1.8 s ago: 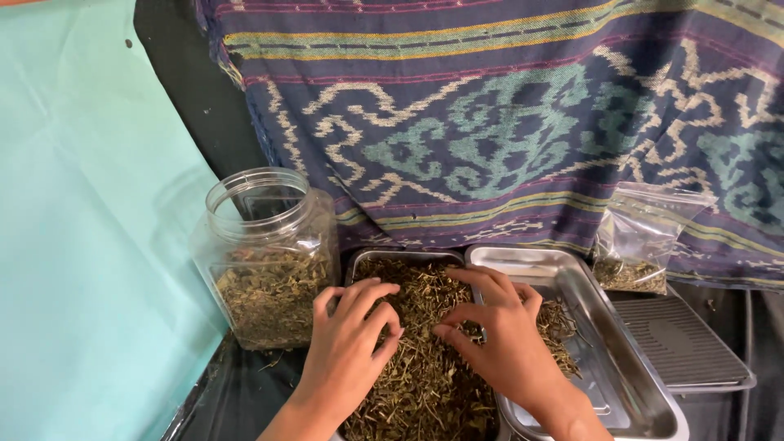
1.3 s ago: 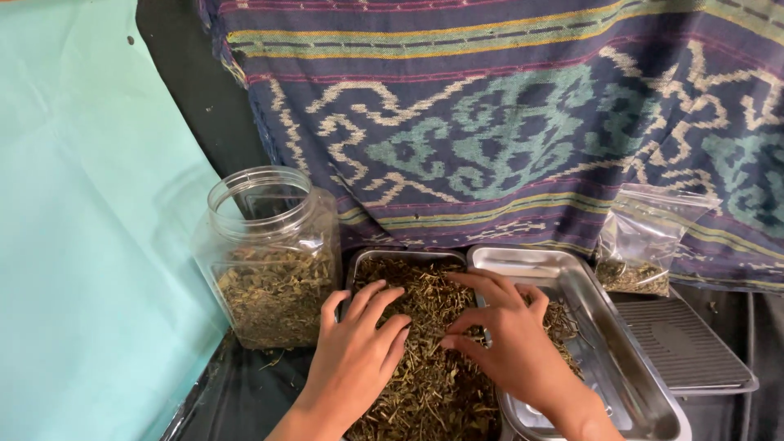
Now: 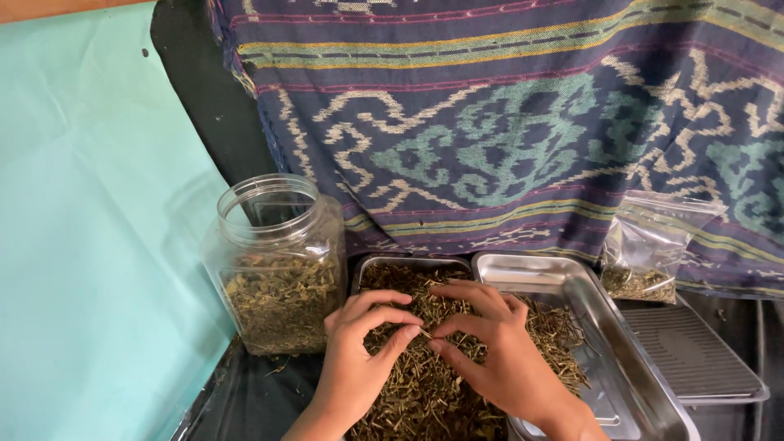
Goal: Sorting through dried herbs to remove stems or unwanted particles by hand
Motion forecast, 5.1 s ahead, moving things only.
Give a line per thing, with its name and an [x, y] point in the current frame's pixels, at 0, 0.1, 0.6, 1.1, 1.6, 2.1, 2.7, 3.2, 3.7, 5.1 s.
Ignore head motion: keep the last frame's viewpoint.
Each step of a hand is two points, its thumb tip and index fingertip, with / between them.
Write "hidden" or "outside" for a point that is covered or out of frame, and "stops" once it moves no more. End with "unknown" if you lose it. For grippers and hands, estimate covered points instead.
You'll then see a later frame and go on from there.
left hand: [418, 329]/[420, 324] [418, 329]/[419, 325] [421, 338]/[417, 334] [412, 341]/[414, 340] [411, 343]/[410, 341] [412, 342]/[409, 343] [410, 343]/[407, 341] [409, 339]/[406, 337] stops
right hand: [432, 347]/[431, 346] [433, 345]/[434, 346] [428, 346]/[430, 338] [498, 304]/[499, 304] [479, 319]/[487, 317] [472, 322]/[481, 326] [442, 366]/[431, 336] [438, 352]/[443, 349] [417, 376]/[426, 357] [467, 311]/[465, 311]

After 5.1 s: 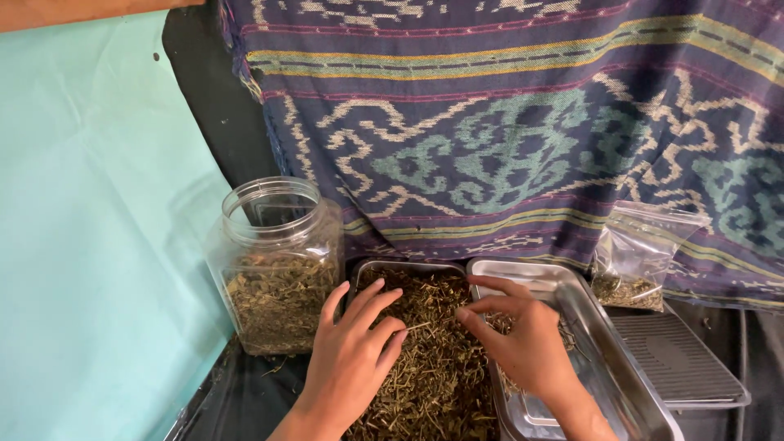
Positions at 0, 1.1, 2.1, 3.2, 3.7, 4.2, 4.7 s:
small green dried leaf: hidden hidden hidden hidden [431, 348] [417, 337] [377, 270]
left hand: [403, 335]/[401, 333] [405, 343]/[404, 345] [425, 352]/[429, 338] [407, 335]/[421, 306] [428, 354]/[429, 338] [416, 340]/[414, 336] [380, 267]/[373, 271]
right hand: [462, 313]/[460, 313] [488, 315]/[496, 316] [439, 339]/[436, 341] [465, 360]/[467, 363] [437, 346]/[437, 346] [437, 345]/[436, 324] [435, 357]/[433, 333]

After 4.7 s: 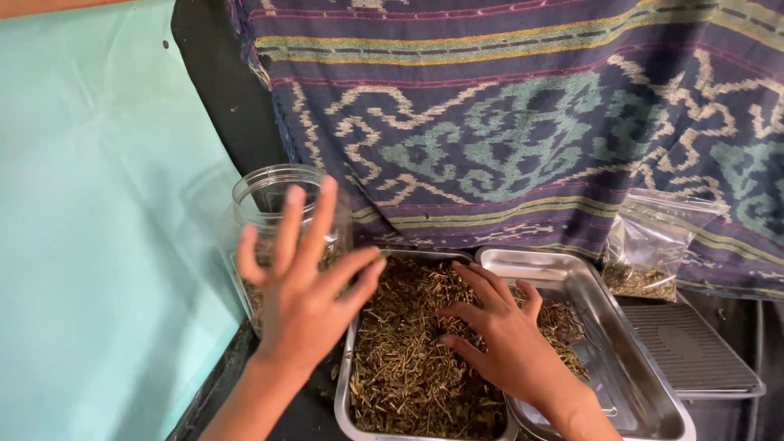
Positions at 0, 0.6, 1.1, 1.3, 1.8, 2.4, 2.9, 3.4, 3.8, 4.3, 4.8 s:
left hand: [387, 252]/[380, 256] [335, 225]/[331, 217] [418, 410]/[378, 351] [410, 404]/[385, 358] [425, 325]/[419, 299] [420, 349]/[416, 343] [431, 355]/[429, 338] [425, 349]/[422, 341] [423, 344]/[421, 335] [427, 347]/[426, 337] [428, 346]/[426, 341]
right hand: [442, 342]/[440, 319] [442, 339]/[442, 320] [443, 342]/[443, 325] [442, 343]/[442, 322] [447, 340]/[448, 320] [434, 363]/[453, 367] [448, 335]/[446, 337] [446, 357]/[452, 354] [438, 348]/[444, 338] stops

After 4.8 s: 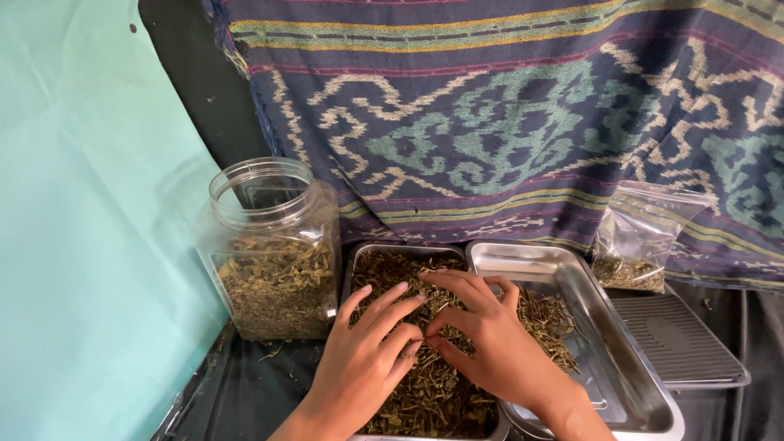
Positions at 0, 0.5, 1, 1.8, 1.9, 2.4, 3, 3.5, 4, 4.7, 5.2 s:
left hand: [418, 346]/[416, 341] [397, 303]/[393, 300] [270, 199]/[277, 203] [419, 346]/[416, 338] [426, 355]/[423, 334] [420, 340]/[412, 343] [406, 343]/[406, 339] [403, 344]/[407, 341] [415, 345]/[415, 337] [426, 361]/[412, 350] [418, 351]/[411, 354]
right hand: [428, 342]/[430, 341] [431, 338]/[432, 333] [432, 339]/[434, 337] [439, 344]/[442, 338] [435, 342]/[438, 338] [432, 344]/[436, 342] [452, 321]/[449, 317] [506, 307]/[502, 308] [433, 343]/[436, 340] [481, 304]/[473, 302] [442, 348]/[450, 346]

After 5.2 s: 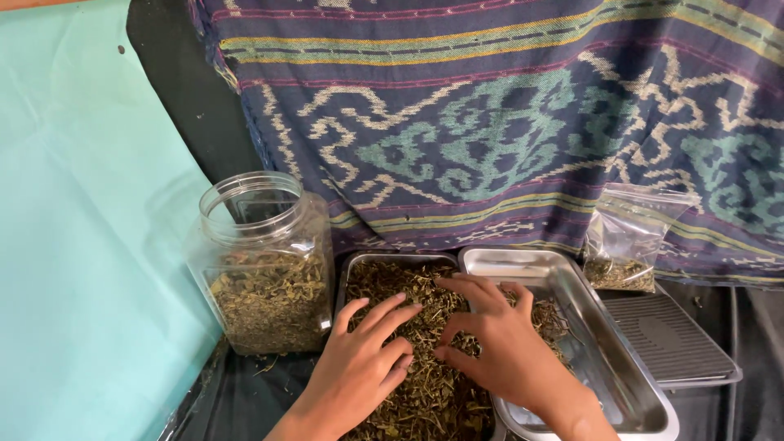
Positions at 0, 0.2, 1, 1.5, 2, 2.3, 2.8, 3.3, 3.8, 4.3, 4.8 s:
dried leafy herb sprig: hidden hidden hidden hidden hidden hidden hidden hidden [433, 365] [425, 358] [408, 338]
left hand: [412, 359]/[405, 362] [408, 360]/[401, 359] [396, 336]/[399, 313] [393, 336]/[399, 316] [392, 337]/[399, 320] [420, 358]/[423, 339] [404, 345]/[412, 330] [403, 348]/[411, 333] [435, 374]/[433, 340] [431, 368]/[425, 348] [407, 340]/[406, 333]
right hand: [436, 355]/[444, 353] [438, 356]/[444, 360] [495, 312]/[495, 311] [457, 352]/[465, 354] [463, 397]/[465, 400] [444, 339]/[444, 348] [446, 393]/[448, 396] [453, 393]/[459, 397] [434, 368]/[428, 363] [430, 365]/[427, 363] [430, 337]/[430, 337]

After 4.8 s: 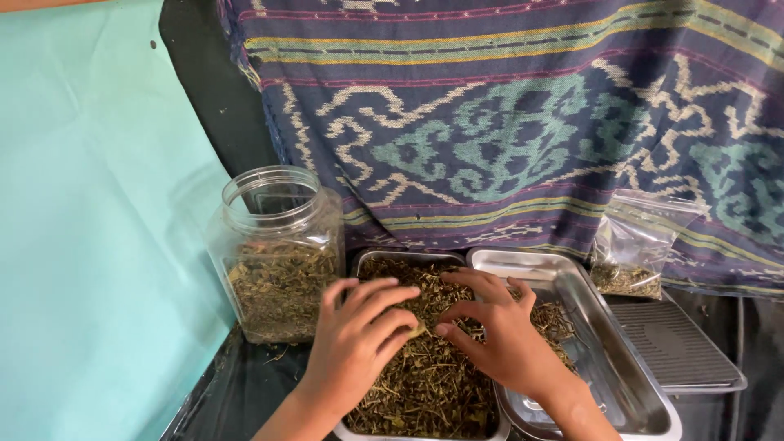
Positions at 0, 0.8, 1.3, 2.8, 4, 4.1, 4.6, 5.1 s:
left hand: [415, 332]/[415, 324] [276, 175]/[281, 176] [410, 301]/[412, 288] [411, 233]/[423, 214] [401, 312]/[403, 295] [398, 310]/[403, 298] [414, 319]/[420, 304] [414, 338]/[408, 323]
right hand: [437, 330]/[437, 330] [437, 338]/[439, 336] [472, 300]/[470, 311] [365, 415]/[364, 313] [418, 343]/[420, 325] [422, 341]/[423, 332] [439, 317]/[437, 311] [513, 317]/[509, 317]

